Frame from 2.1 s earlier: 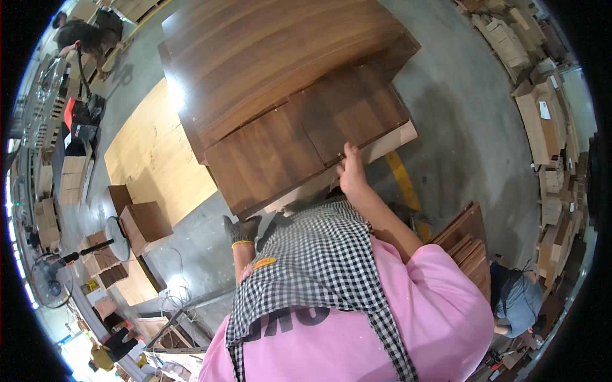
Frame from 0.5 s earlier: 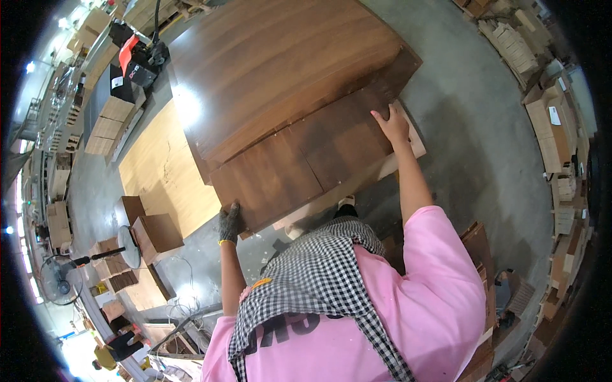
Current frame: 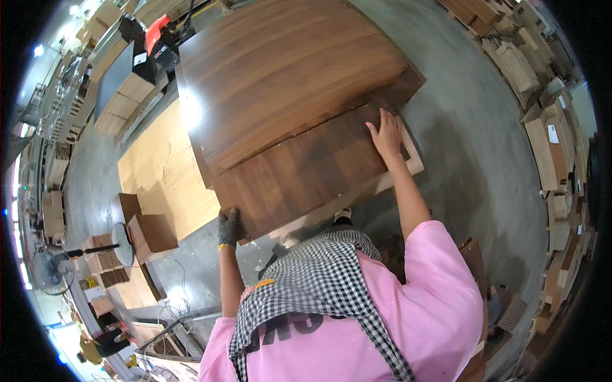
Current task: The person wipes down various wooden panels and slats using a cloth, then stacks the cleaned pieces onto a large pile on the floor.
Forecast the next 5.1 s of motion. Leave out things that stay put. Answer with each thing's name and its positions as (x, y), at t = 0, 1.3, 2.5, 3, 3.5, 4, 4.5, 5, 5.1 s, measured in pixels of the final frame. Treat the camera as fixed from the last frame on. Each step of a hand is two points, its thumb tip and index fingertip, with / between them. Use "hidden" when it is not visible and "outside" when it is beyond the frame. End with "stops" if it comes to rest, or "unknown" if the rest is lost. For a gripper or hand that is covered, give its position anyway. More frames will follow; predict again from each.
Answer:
dark brown wooden panel: (270, 186) (249, 195) (249, 198) (273, 222) stops
dark brown wooden panel: (350, 148) (368, 139) (366, 101) stops
left hand: (235, 209)/(231, 207) (231, 208)/(223, 201) (253, 233)/(251, 228) (246, 238)/(240, 231) (201, 275)/(200, 272) (214, 331)/(213, 338) (255, 332)/(266, 343) (270, 336)/(285, 343) (270, 338)/(285, 344)
right hand: (365, 126)/(382, 111) (357, 168)/(348, 170) (226, 190)/(232, 165) (224, 192)/(225, 170) (234, 232)/(234, 231) (211, 251)/(208, 251) (209, 322)/(211, 327) (200, 345)/(199, 351) (200, 344)/(199, 350)

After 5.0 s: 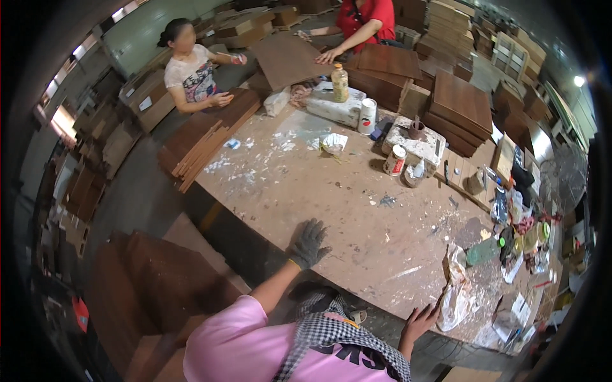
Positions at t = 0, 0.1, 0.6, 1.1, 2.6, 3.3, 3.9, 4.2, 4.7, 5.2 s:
stained white cloth: (454, 288) (454, 288) (454, 288) (454, 288) (454, 272) (453, 276) (455, 275) (454, 276) (454, 276) (453, 289)
right hand: (420, 310)/(432, 305) (420, 310)/(432, 305) (422, 309)/(434, 304) (421, 314)/(432, 308) (446, 295)/(454, 284) (440, 298)/(450, 287) (438, 299)/(449, 289) (438, 298)/(449, 289) (438, 298)/(450, 287) (414, 303)/(427, 296)

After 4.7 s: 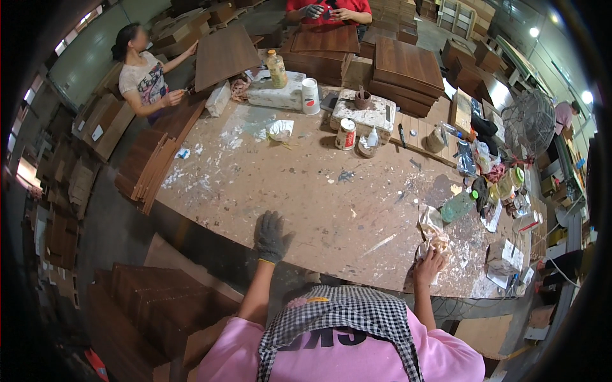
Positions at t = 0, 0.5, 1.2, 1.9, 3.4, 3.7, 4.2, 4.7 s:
stained white cloth: (432, 236) (435, 248) (426, 239) (362, 241) (490, 238) stops
green plastic bottle: (457, 206) (457, 206) (457, 206) (455, 206) (462, 169) stops
left hand: (293, 234)/(281, 219) (293, 234)/(283, 220) (358, 265)/(360, 242) (348, 252)/(346, 229) (401, 250)/(405, 237) (409, 270)/(417, 260) (409, 272)/(416, 259) (411, 268)/(414, 255)
right hand: (422, 260)/(432, 247) (398, 271)/(410, 261) (413, 262)/(420, 249) (459, 194)/(471, 187) (472, 228)/(478, 224) (412, 238)/(402, 243) (478, 212)/(480, 209) (488, 218)/(489, 216)

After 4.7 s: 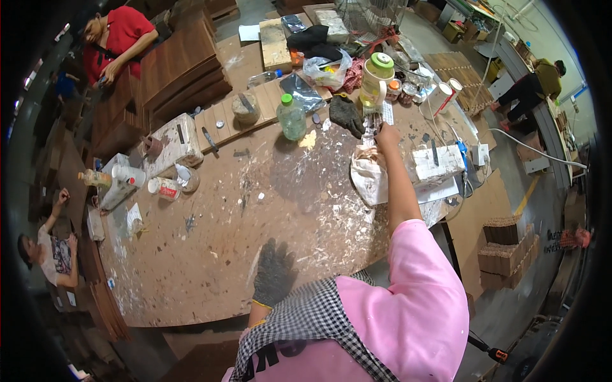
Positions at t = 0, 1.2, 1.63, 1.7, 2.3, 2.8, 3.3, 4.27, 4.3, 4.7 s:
stained white cloth: (370, 175) (370, 175) (387, 124) (389, 121) (386, 133) stops
dark work glove: (346, 115) (390, 126) hidden hidden hidden hidden hidden hidden hidden hidden
left hand: (295, 273)/(290, 258) (293, 269)/(289, 253) (291, 271)/(285, 255) (290, 271)/(284, 255) (286, 291)/(277, 280) (274, 323)/(263, 311) (273, 336)/(263, 326) (269, 342)/(258, 333) stops
right hand: (380, 130)/(382, 125) (371, 155)/(382, 138) (388, 127)/(398, 112) (385, 127)/(397, 113) (355, 196)/(358, 184) (360, 236)/(370, 223) (360, 232)/(370, 221) stops

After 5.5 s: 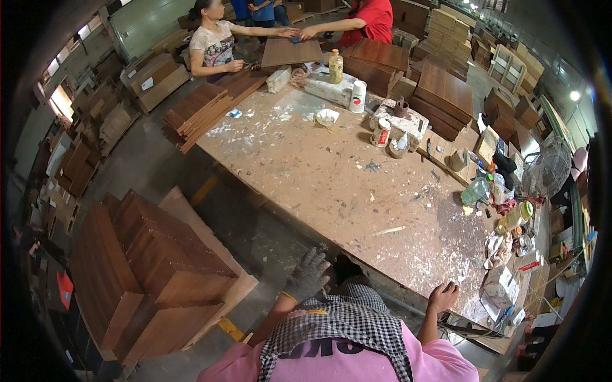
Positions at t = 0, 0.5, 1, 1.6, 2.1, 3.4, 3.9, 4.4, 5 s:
left hand: (327, 278)/(327, 264) (316, 237)/(303, 219) (303, 223)/(280, 214) (296, 206)/(276, 206) (296, 206)/(277, 207) (291, 216)/(272, 215) (297, 212)/(277, 211) (291, 207)/(270, 205) (292, 200)/(268, 197)
right hand: (446, 285)/(454, 283) (446, 286)/(455, 284) (447, 285)/(456, 284) (449, 285)/(457, 284) (449, 286)/(456, 286) (442, 299)/(450, 297) (449, 287)/(456, 286) (444, 284)/(452, 287) (446, 280)/(452, 282)

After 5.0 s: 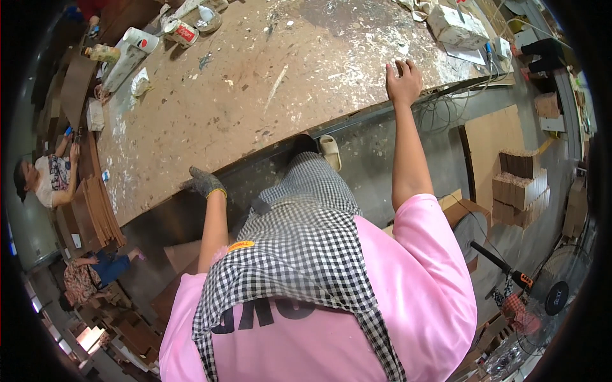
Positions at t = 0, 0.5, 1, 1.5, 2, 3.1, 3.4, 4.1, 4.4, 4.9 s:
left hand: (191, 167)/(180, 188) (193, 166)/(182, 186) (195, 169)/(184, 187) (196, 170)/(183, 189) (204, 156)/(184, 155) (209, 141)/(192, 140) (215, 146)/(200, 145) (213, 149)/(195, 149) (219, 208)/(214, 211) (287, 229)/(292, 232)
right hand: (391, 66)/(400, 63) (392, 68)/(402, 65) (393, 68)/(402, 64) (393, 70)/(403, 66) (396, 70)/(406, 66) outside (263, 48)/(261, 45) (266, 143)/(252, 120) (271, 135)/(256, 121) (263, 131)/(255, 115)

